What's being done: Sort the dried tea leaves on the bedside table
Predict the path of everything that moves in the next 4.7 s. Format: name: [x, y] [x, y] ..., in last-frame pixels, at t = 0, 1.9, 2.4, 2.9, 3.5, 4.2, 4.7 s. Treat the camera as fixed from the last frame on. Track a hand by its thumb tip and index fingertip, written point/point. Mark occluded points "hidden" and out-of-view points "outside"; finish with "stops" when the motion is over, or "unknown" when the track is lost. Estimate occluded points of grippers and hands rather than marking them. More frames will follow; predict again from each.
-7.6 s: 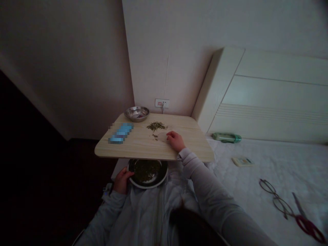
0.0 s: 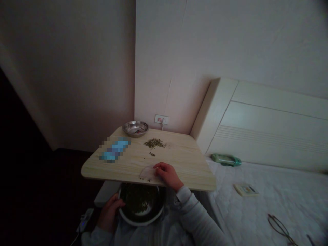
clear semicircular plastic protractor: [148, 173] [146, 162] [143, 171] [151, 161] [155, 152] [149, 159] [153, 154]
small clump of dried tea leaves: [152, 154] [152, 154] [152, 154] [152, 154] [153, 155] [150, 160] [149, 163]
right hand: [158, 171]/[154, 169] [155, 160]/[151, 158] [153, 169]/[149, 167] [160, 159]/[156, 157] [160, 155]/[157, 152] [155, 164]/[151, 160] [160, 159]/[157, 155]

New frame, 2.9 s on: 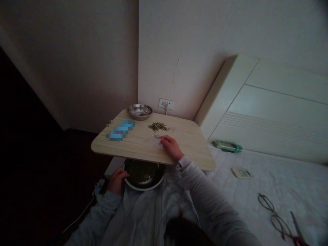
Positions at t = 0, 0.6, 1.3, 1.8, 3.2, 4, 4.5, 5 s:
clear semicircular plastic protractor: [154, 141] [158, 134] [152, 140] [156, 135] [154, 143] [176, 150] [160, 159] [156, 140]
small clump of dried tea leaves: [156, 137] [156, 137] [153, 141] [152, 144] stops
right hand: [163, 140]/[159, 138] [163, 137]/[161, 134] [158, 144]/[155, 141] [163, 140]/[160, 137] [162, 144]/[159, 142] [185, 152]/[182, 149] [171, 161]/[167, 157] [164, 140]/[161, 138]

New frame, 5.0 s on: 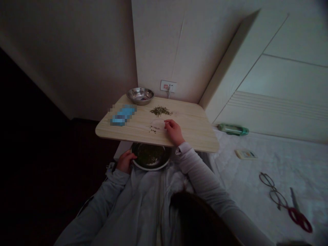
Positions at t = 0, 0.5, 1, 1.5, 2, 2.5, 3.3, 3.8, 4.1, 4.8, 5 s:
clear semicircular plastic protractor: [158, 124] [157, 124] [155, 128] [157, 127] [162, 134] [161, 136] [161, 130] [161, 129] [161, 131] stops
right hand: [166, 124]/[163, 122] [165, 126]/[162, 124] [164, 127]/[161, 126] [166, 127]/[163, 126] [171, 132]/[169, 133] [170, 135]/[167, 135] [170, 130]/[167, 129] [170, 129]/[167, 128] stops

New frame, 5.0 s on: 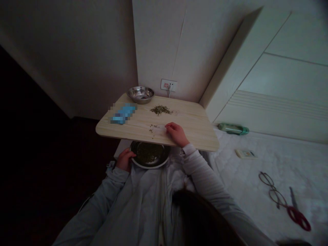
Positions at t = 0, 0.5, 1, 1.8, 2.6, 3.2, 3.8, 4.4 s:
clear semicircular plastic protractor: [159, 130] [158, 130] [155, 130] [152, 131] [151, 131] [151, 133] [150, 135] [150, 135]
small clump of dried tea leaves: [153, 129] [152, 131] [152, 133] [152, 135] [151, 137] [151, 138] [150, 140] hidden
right hand: [168, 128]/[165, 127] [168, 128]/[165, 127] [165, 129]/[161, 128] [161, 130]/[158, 129] stops

